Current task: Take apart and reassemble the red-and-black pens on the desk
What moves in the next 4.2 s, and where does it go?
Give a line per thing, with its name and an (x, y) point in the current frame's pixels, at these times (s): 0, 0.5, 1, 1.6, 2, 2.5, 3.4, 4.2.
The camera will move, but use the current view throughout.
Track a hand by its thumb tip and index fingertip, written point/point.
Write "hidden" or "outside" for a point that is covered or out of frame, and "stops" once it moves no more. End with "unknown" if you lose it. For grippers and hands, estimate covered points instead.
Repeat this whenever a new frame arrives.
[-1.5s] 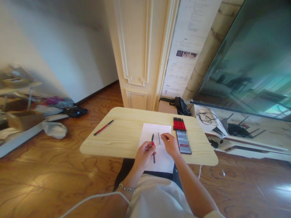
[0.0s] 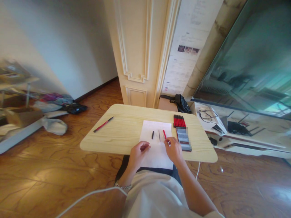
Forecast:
red pen barrel: (165, 136) (165, 135) (165, 135) (165, 136) (161, 141) (152, 144) (156, 146) (154, 146)
left hand: (151, 147)/(150, 145) (152, 149)/(151, 147) (154, 149)/(154, 147) (155, 149)/(155, 147) (156, 146)/(157, 141) (154, 146)/(156, 145) (157, 148)/(160, 145) (155, 148)/(158, 146)
right hand: (166, 141)/(165, 141) (163, 151)/(162, 148) (168, 133)/(167, 133) (163, 130)/(165, 131) (163, 133)/(162, 134) (164, 132)/(162, 132) (161, 139)/(159, 137) (161, 132)/(161, 133)

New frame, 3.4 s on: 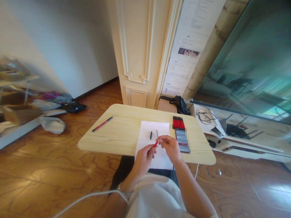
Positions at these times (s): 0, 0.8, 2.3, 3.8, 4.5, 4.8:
right hand: (160, 140)/(158, 138) (160, 133)/(159, 134) (160, 133)/(160, 132) (157, 134)/(156, 134) (161, 129)/(161, 130) (161, 130)/(160, 130)

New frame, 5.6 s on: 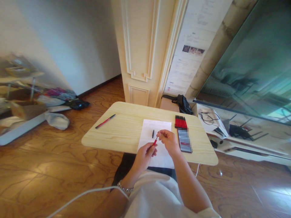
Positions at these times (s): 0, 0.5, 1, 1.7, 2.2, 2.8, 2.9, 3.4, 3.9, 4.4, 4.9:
black pen grip tip: (153, 133) (153, 135) (162, 128) (162, 130) (159, 138) (160, 137) (161, 136) (160, 138) (160, 138) (159, 141) (159, 141)
right hand: (159, 134)/(158, 135) (153, 131)/(156, 133) (165, 124)/(165, 123) (164, 126)/(166, 125) (161, 134)/(162, 132) (159, 136)/(160, 140) (159, 136)/(160, 140) (163, 134)/(160, 135) (163, 134)/(159, 135) (161, 136)/(160, 137) (160, 135)/(160, 140)

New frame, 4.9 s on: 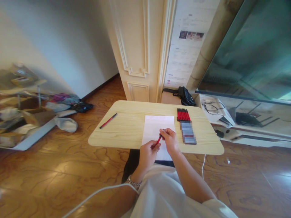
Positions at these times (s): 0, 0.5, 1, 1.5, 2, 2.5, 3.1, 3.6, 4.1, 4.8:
red pen barrel: (157, 143) (159, 142) (158, 140) (156, 137) (180, 132) (181, 132) (180, 129) (171, 124) stops
black pen grip tip: (161, 136) (161, 133) (161, 133) (146, 138) (172, 140) (173, 139) (173, 134) (162, 123) (162, 126) (163, 128)
left hand: (160, 145)/(161, 144) (162, 143)/(162, 144) (160, 142)/(160, 141) (161, 138)/(162, 135) (158, 142)/(156, 136) (159, 143)/(157, 138) (155, 136)/(156, 133) (158, 134)/(160, 131) stops
right hand: (161, 130)/(163, 135) (164, 130)/(160, 131) (164, 130)/(161, 130) (168, 134)/(166, 134) (189, 122)/(184, 126) (191, 122)/(185, 125) (185, 117)/(182, 121) (169, 122)/(168, 123) (163, 126)/(163, 127) (170, 120)/(167, 125)

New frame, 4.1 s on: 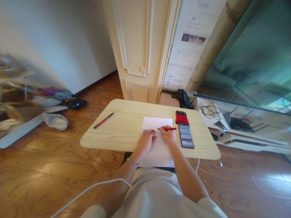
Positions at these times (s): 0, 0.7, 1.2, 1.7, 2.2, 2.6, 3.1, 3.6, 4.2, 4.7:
red pen barrel: (168, 128) (169, 128) (175, 131) (174, 126) (165, 135) (179, 125) (190, 120) stops
black pen grip tip: (161, 128) (162, 130) (168, 136) (165, 128) (156, 127) (176, 115) (188, 115) (187, 115) hidden hidden
left hand: (155, 137)/(158, 133) (156, 137)/(158, 133) (156, 136)/(158, 133) (158, 137)/(159, 134) (163, 132)/(163, 131) (172, 132)/(170, 127) (163, 136)/(163, 132) (161, 136)/(160, 134) (120, 125)/(119, 123) (104, 123)/(104, 124)
right hand: (162, 128)/(161, 129) (169, 123)/(166, 127) (185, 122)/(177, 129) (184, 121)/(182, 121) (171, 138)/(170, 138) (182, 130)/(180, 128) (191, 122)/(191, 123) (189, 122)/(190, 123) (185, 123)/(185, 122) (168, 142)/(167, 139)

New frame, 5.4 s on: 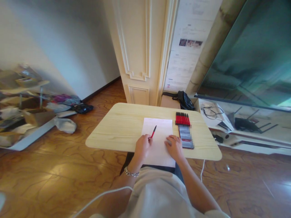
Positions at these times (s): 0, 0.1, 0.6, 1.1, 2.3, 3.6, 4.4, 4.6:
red-and-black pen: (152, 134) (154, 137) (153, 138) (153, 139) (154, 139) (156, 147) stops
black pen grip tip: (155, 128) (156, 132) (153, 131) (153, 132) (155, 127) (158, 137) stops
left hand: (152, 139)/(151, 138) (154, 140)/(153, 140) (158, 142)/(154, 140) (146, 141)/(145, 143) (151, 140)/(153, 141) (158, 144)/(161, 145) stops
right hand: (168, 142)/(167, 138) (168, 142)/(167, 138) (168, 142)/(167, 138) (163, 137)/(162, 135) (155, 129)/(153, 133) (162, 132)/(157, 133) (161, 133)/(157, 134) (159, 134)/(158, 134)

